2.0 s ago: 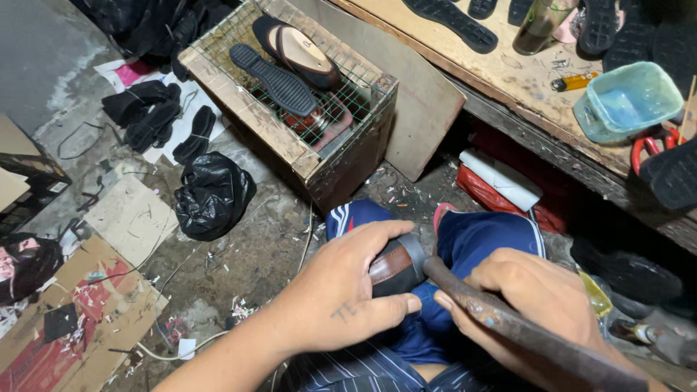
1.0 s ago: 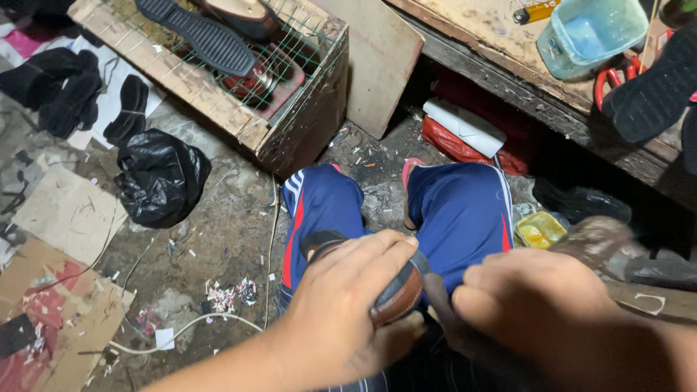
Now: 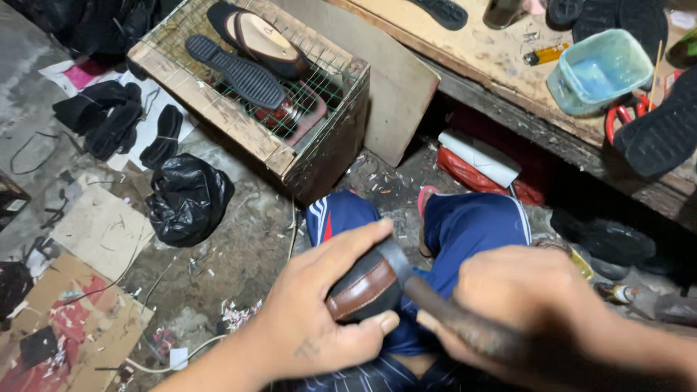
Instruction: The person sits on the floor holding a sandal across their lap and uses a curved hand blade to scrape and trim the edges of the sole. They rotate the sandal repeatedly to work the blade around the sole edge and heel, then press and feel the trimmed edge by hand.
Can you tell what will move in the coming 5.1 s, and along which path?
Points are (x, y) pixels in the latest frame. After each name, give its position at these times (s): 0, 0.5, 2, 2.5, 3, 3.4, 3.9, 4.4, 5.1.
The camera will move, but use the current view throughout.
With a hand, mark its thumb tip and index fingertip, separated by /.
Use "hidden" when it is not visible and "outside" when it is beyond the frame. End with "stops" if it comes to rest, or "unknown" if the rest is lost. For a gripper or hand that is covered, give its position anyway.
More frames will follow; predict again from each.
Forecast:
black sandal with brown trim and strap on wooden last: (368, 283) (369, 286) (407, 242) (418, 227) (419, 216) (420, 218) (423, 202) (430, 197) (423, 205)
cobbler's hammer with curved metal head and wooden handle: (490, 334) (461, 349) (517, 335) (499, 307) (498, 296) (506, 311) (494, 291) (492, 281) (519, 267)
left hand: (387, 324)/(389, 234) (396, 321)/(398, 247) (392, 237)/(417, 231) (407, 223)/(426, 222) (407, 221)/(422, 216) (406, 236)/(424, 224) (407, 224)/(427, 214) (413, 222)/(431, 208) (405, 235)/(432, 213)
right hand: (448, 329)/(479, 320) (453, 327)/(461, 317) (458, 316)/(481, 316) (459, 285)/(489, 300) (454, 286)/(484, 290) (462, 289)/(492, 299) (455, 273)/(479, 281) (454, 263)/(481, 277) (469, 275)/(471, 265)

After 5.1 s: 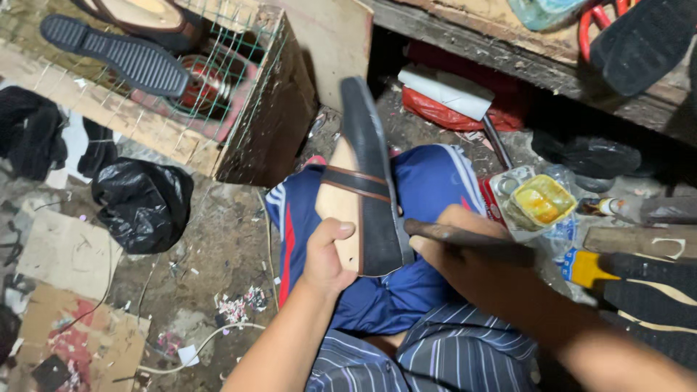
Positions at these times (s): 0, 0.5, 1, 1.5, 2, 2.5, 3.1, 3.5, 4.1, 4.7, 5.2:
black sandal with brown trim and strap on wooden last: (365, 187) (263, 236) (275, 230) (278, 218) (278, 221) (299, 273) (312, 275) (319, 281) (316, 254) (320, 250) (315, 245)
cobbler's hammer with curved metal head and wooden handle: (470, 242) (389, 260) (420, 236) (387, 218) (352, 187) (369, 221) (376, 242) (380, 237) (407, 239) (367, 147) (373, 162)
left hand: (349, 227)/(378, 192) (270, 280)/(266, 215) (259, 198)/(235, 189) (258, 183)/(239, 172) (269, 182)/(239, 171) (271, 225)/(259, 205) (297, 224)/(269, 200) (305, 216)/(299, 196) (278, 168)/(299, 165) (274, 160)/(299, 165) (264, 161)/(296, 177)
right hand: (422, 258)/(420, 248) (348, 281)/(351, 246) (367, 264)/(383, 260) (339, 248)/(357, 244) (314, 233)/(327, 228) (340, 273)/(355, 260) (350, 296)/(363, 280) (350, 290)/(364, 273) (355, 257)/(373, 250) (322, 191)/(338, 184) (328, 194)/(344, 191)

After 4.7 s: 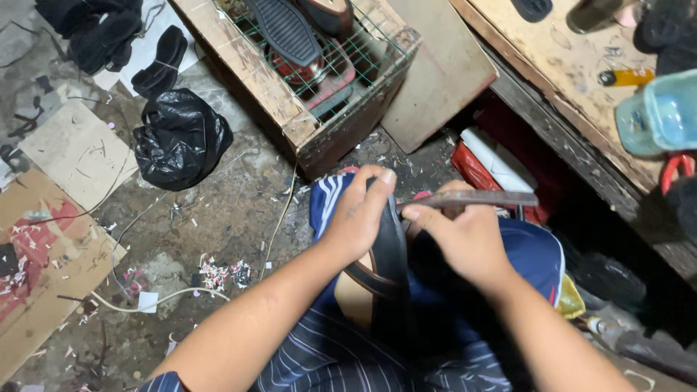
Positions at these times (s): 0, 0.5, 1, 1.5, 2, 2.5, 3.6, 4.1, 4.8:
black sandal with brown trim and strap on wooden last: (381, 267) (380, 261) (377, 260) (408, 281) (437, 275) (427, 288) (427, 281) (432, 250) (450, 253)
cobbler's hammer with curved metal head and wooden handle: (470, 199) (465, 213) (450, 171) (552, 364) (590, 329) (585, 365) (453, 230) (561, 337) outside
left hand: (381, 173)/(391, 184) (367, 169)/(386, 194) (386, 175)/(389, 178) (460, 311)/(458, 248) (479, 324)/(466, 251) (433, 333)/(421, 249) (424, 320)/(423, 240) (411, 246)/(454, 218) (425, 255)/(485, 231)
right hand: (411, 218)/(427, 218) (411, 222)/(424, 225) (407, 187)/(417, 198) (474, 336)/(506, 333) (490, 333)/(527, 302) (519, 360)/(516, 353) (434, 275)/(439, 263) (509, 348)/(507, 332) outside/(591, 379)

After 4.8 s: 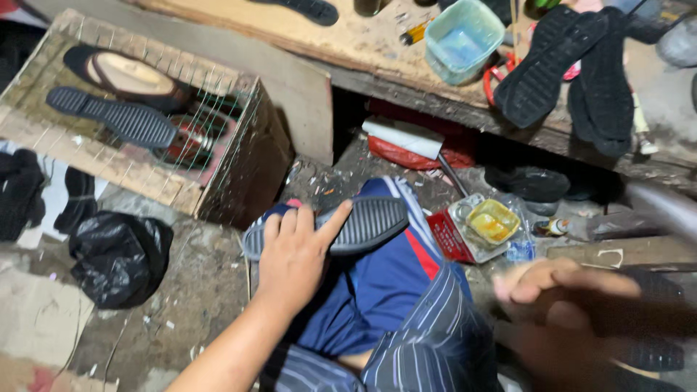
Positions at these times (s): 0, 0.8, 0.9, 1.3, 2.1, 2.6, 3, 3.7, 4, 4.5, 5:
black sandal with brown trim and strap on wooden last: (332, 229) (330, 225) (327, 228) (329, 227) (299, 309) (288, 295) (280, 296) (310, 311) (299, 300) (292, 293) (295, 293)
cobbler's hammer with curved metal head and wooden handle: (643, 223) (353, 246) (357, 223) (390, 222) (394, 290) (321, 279) (350, 265) (384, 294) (342, 285) (326, 269) (315, 261)
left hand: (317, 241)/(347, 199) (284, 231)/(266, 218) (282, 229)/(262, 217) (290, 249)/(269, 212) (254, 241)/(274, 246) (247, 231)/(272, 243) (263, 267)/(271, 238) (298, 297)/(303, 240) (286, 275)/(293, 243) (281, 268)/(287, 241) (283, 267)/(289, 241)
right hand: (477, 277)/(469, 268) (366, 290)/(383, 275) (374, 292)/(388, 269) (403, 280)/(410, 264) (373, 303)/(368, 283) (303, 288)/(299, 275) (329, 274)/(328, 262) (346, 294)/(350, 283) (317, 291)/(313, 286) (301, 272)/(305, 267) (304, 281)/(301, 268)

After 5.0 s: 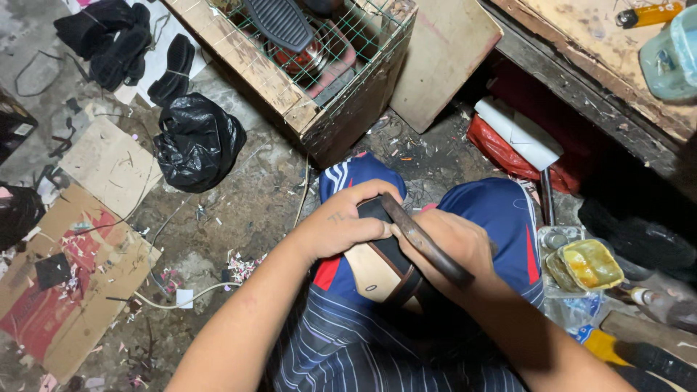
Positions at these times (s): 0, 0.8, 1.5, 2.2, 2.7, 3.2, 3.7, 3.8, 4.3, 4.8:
black sandal with brown trim and strap on wooden last: (386, 264) (385, 263) (384, 259) (395, 274) (453, 323) (433, 324) (392, 238) (392, 237) (398, 259) (406, 295)
cobbler's hammer with curved metal head and wooden handle: (425, 243) (430, 245) (429, 242) (481, 216) (495, 270) (532, 292) (524, 289) (537, 307) (562, 327) (515, 295)
left hand: (384, 233)/(397, 208) (383, 230)/(396, 207) (382, 227)/(395, 204) (393, 255)/(399, 201) (464, 343)/(457, 257) (447, 362)/(449, 270) (401, 284)/(412, 192) (400, 281)/(415, 192) (403, 291)/(429, 214) (416, 327)/(358, 240)
right hand: (404, 258)/(406, 244) (406, 248)/(408, 240) (408, 248)/(409, 238) (436, 228)/(446, 203) (454, 264)/(469, 239) (470, 309)/(485, 272) (453, 277)/(472, 262) (463, 288)/(488, 281) (476, 309)/(507, 302) (446, 306)/(465, 269)

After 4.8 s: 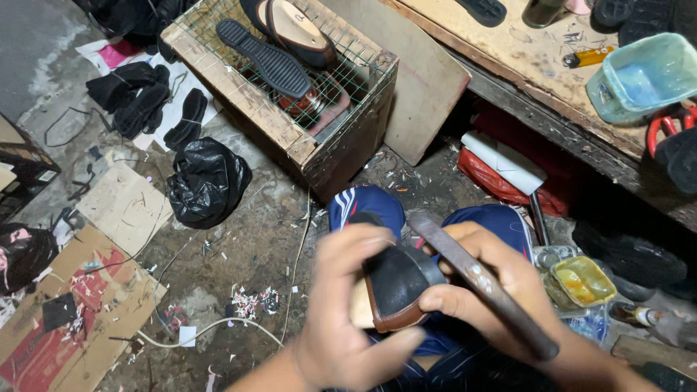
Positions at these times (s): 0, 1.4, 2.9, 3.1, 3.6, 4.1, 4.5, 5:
black sandal with brown trim and strap on wooden last: (392, 283) (335, 213) (353, 216) (349, 215) (353, 217) (332, 229) (330, 227) (321, 230)
cobbler's hammer with curved metal head and wooden handle: (486, 283) (430, 285) (439, 294) (456, 315) (423, 232) (446, 298) (430, 294) (425, 300)
left hand: (403, 313)/(351, 238) (335, 226)/(340, 208) (360, 239)/(358, 213) (350, 236)/(351, 212) (364, 243)/(358, 216) (326, 242)/(332, 224) (326, 242)/(331, 223) (312, 239)/(323, 223)
right hand: (430, 298)/(444, 265) (399, 273)/(407, 270) (407, 285)/(418, 282) (425, 304)/(437, 304) (397, 228)/(411, 234) (413, 293)/(429, 290) (397, 281)/(412, 281) (395, 285)/(412, 285)

